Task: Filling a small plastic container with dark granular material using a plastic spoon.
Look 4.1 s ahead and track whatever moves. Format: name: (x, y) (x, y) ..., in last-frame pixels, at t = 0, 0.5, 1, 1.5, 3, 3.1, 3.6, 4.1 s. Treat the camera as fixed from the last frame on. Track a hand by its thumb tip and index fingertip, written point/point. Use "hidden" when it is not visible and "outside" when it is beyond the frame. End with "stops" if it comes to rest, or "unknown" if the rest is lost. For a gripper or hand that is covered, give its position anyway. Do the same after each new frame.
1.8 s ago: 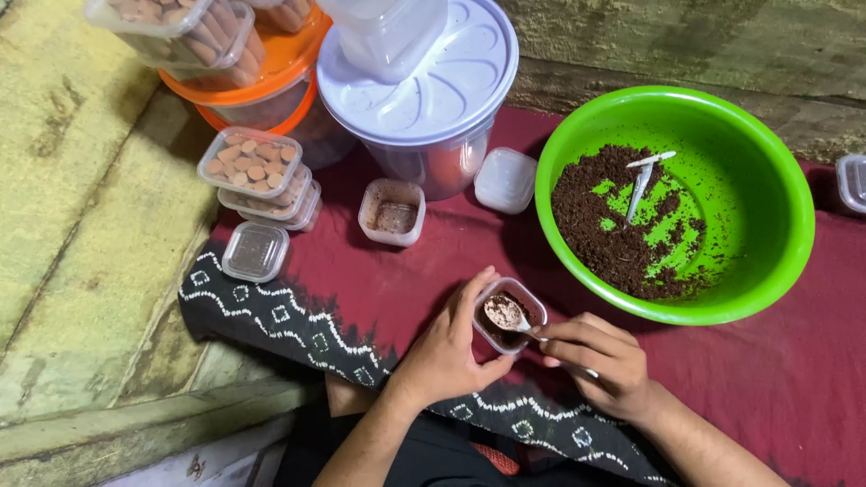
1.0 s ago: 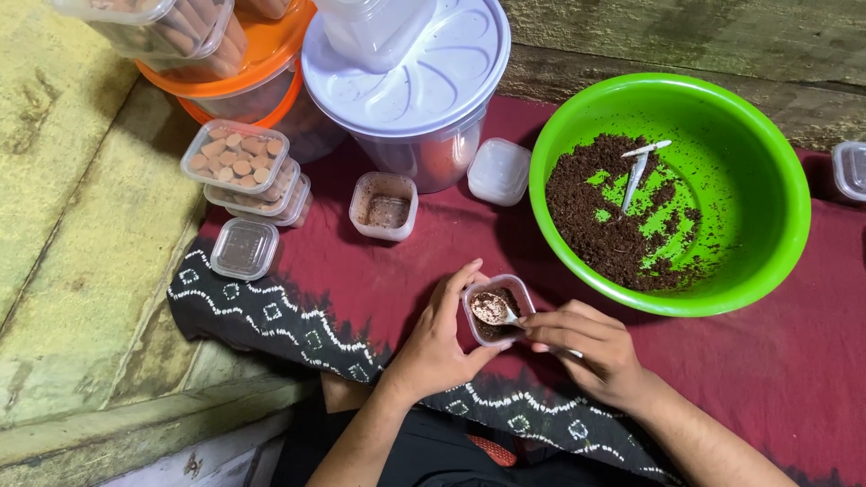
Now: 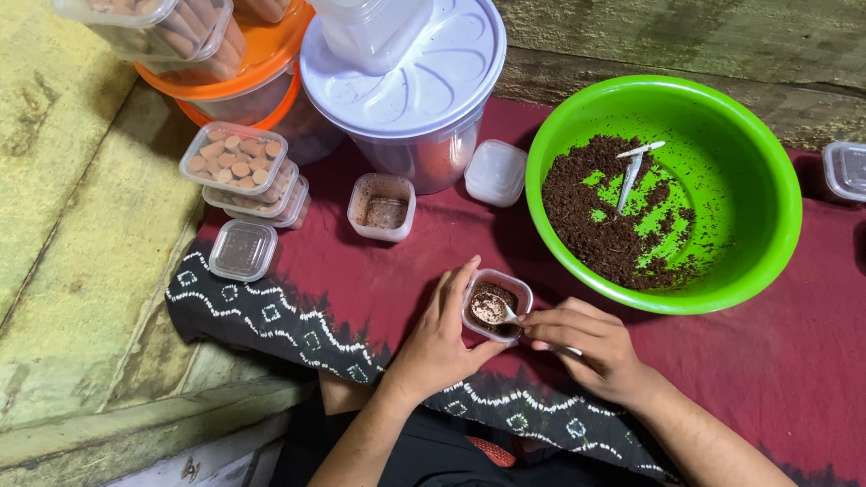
right hand: (534, 346)/(526, 338) (540, 344)/(533, 336) (545, 347)/(537, 337) (535, 350)/(531, 338) (542, 335)/(532, 323) (548, 335)/(539, 321) (539, 337)/(527, 323) (546, 338)/(533, 326)

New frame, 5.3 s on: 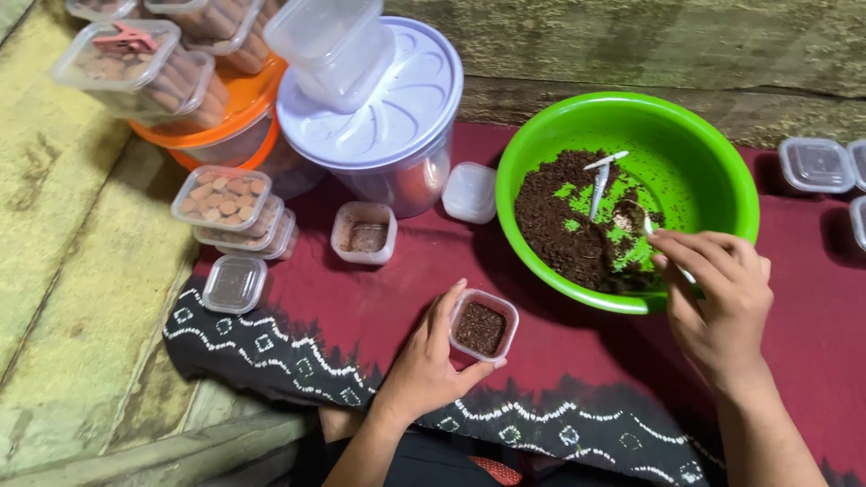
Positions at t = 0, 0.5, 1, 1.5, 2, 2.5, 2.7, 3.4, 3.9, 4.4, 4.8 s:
small clear square plastic container: (482, 326) (485, 327) (486, 328) (506, 303) (567, 213) (579, 227) (584, 233) (579, 249) stops
white plastic spoon: (655, 237) (650, 256) (645, 262) (651, 263) (666, 246) (710, 242) (636, 252) (608, 277) stops
left hand: (501, 367)/(459, 282) (501, 368)/(462, 283) (502, 369)/(465, 281) (528, 349)/(480, 254) (586, 251)/(549, 169) (595, 264)/(564, 179) (595, 271)/(566, 187) (591, 279)/(563, 217) stops
right hand: (660, 255)/(652, 242) (662, 262)/(659, 257) (650, 262)/(646, 263) (656, 257)/(653, 259) (690, 242)/(684, 245) (746, 247)/(730, 254) (647, 273)/(649, 271) (623, 306)/(618, 295) (625, 306)/(624, 294) (620, 311)/(620, 295) (618, 312)/(615, 298)

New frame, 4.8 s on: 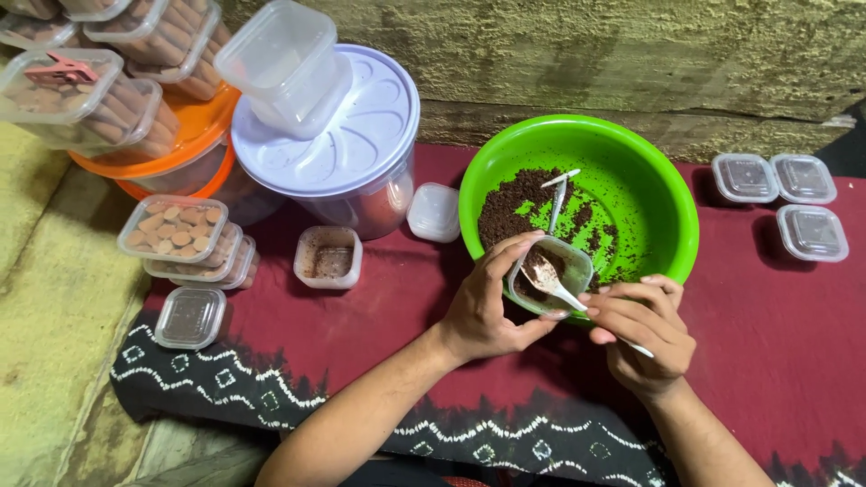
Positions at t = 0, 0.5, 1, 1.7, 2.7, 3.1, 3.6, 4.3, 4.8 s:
small clear square plastic container: (549, 276) (549, 274) (549, 274) (549, 279) (548, 315) (520, 301) (492, 283) (492, 265) (484, 262)
white plastic spoon: (579, 304) (585, 298) (586, 302) (591, 299) (608, 341) (581, 333) (519, 311) (512, 307) (503, 291)
left hand: (561, 308)/(531, 245) (568, 310)/(526, 247) (568, 308)/(527, 243) (565, 321)/(521, 248) (533, 345)/(550, 266) (487, 308)/(532, 259) (450, 275)/(520, 247) (446, 241)/(522, 239) (440, 235)/(517, 234)
right hand: (589, 334)/(586, 319) (602, 328)/(597, 310) (603, 327)/(598, 314) (608, 329)/(603, 310) (628, 366)/(619, 337) (589, 347)/(585, 323) (522, 331)/(520, 321) (552, 333)/(514, 317) (545, 321)/(507, 301)

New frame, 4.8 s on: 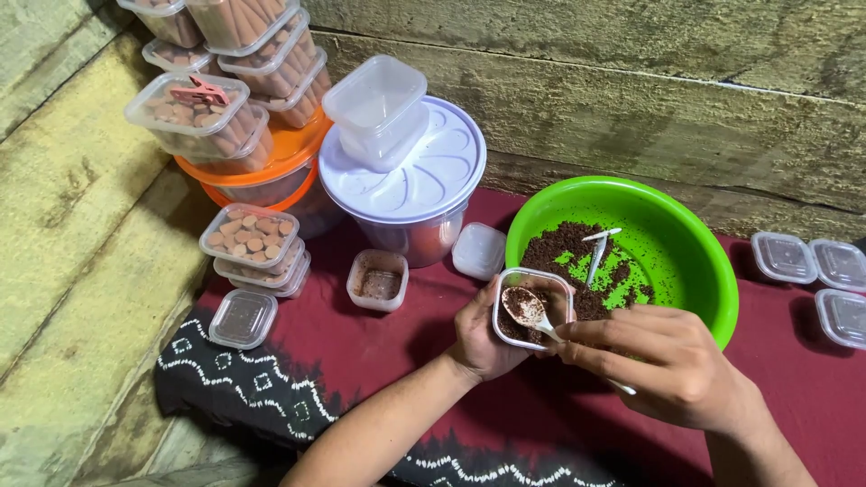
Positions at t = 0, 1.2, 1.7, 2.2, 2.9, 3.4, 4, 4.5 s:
small clear square plastic container: (533, 310) (529, 302) (534, 298) (548, 298) (532, 294) (543, 288) (537, 295) (531, 297)
white plastic spoon: (559, 340) (559, 335) (570, 332) (586, 332) (573, 321) (577, 318) (572, 331) (561, 337)
left hand: (495, 280)/(566, 288) (489, 277)/(557, 278) (492, 297)/(556, 271) (520, 323)/(556, 273) (497, 268)/(551, 266) (507, 278)/(552, 255) (493, 262)/(558, 269) (486, 258)/(555, 275)
right hand: (598, 373)/(560, 349) (584, 369)/(560, 346) (601, 363)/(573, 344) (602, 352)/(589, 340) (595, 339)/(575, 329) (595, 335)/(579, 327) (587, 351)/(571, 345) (596, 369)/(562, 346)

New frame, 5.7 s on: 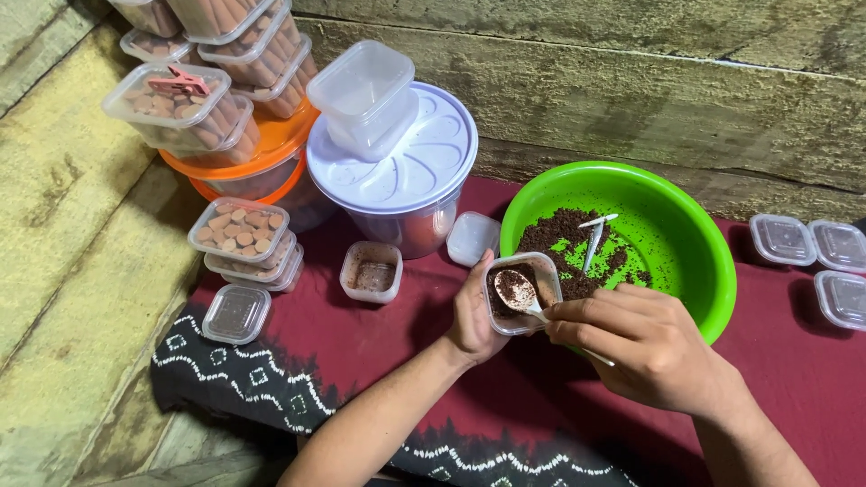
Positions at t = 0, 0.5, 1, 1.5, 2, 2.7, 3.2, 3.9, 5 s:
small clear square plastic container: (521, 294) (518, 295) (517, 294) (492, 272) (485, 272) (490, 274) (496, 270) (541, 270) (539, 271)
white plastic spoon: (548, 321) (552, 318) (552, 319) (655, 270) (623, 241) (591, 271) (598, 262) (685, 229) (585, 293)
left hand: (488, 253)/(540, 258) (487, 250)/(543, 268) (536, 327)/(485, 252) (451, 246)/(499, 246) (445, 244)/(499, 243) (451, 252)/(492, 244) (459, 245)/(499, 239) (515, 275)/(530, 245) (508, 289)/(525, 236)
right hand: (567, 337)/(554, 335) (579, 340)/(553, 328) (577, 330)/(551, 328) (668, 287)/(676, 285) (621, 253)/(612, 245) (589, 275)/(577, 275) (597, 262)/(593, 260) (708, 227)/(700, 215) (590, 306)/(584, 302)

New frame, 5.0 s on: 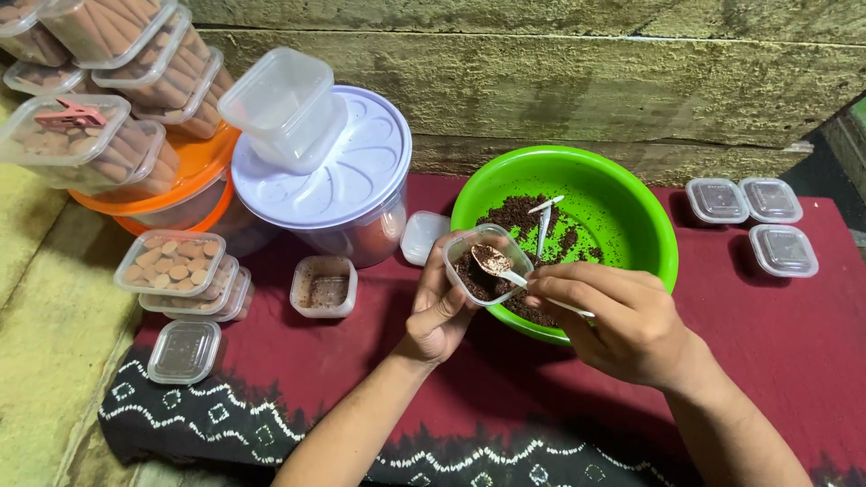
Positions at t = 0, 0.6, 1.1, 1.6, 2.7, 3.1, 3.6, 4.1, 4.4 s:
small clear square plastic container: (487, 265) (491, 272) (484, 269) (484, 270) (478, 279) (469, 281) stops
white plastic spoon: (528, 284) (527, 290) (510, 298) (511, 291) (514, 301) (498, 309) (504, 303) (499, 305) (508, 307)
left hand: (457, 288)/(471, 231) (459, 291)/(472, 236) (443, 273)/(487, 234) (442, 279)/(489, 241) (424, 264)/(492, 250) (418, 262)/(490, 250) (414, 258)/(486, 245) (412, 259)/(482, 248) (423, 275)/(481, 246)
right hand: (534, 296)/(527, 294) (537, 301)/(532, 304) (521, 308)/(517, 315) (521, 299)/(520, 306) (533, 321)/(523, 309) (524, 326)/(508, 318) (523, 317)/(514, 311) (519, 322)/(508, 313) (526, 324)/(518, 314)

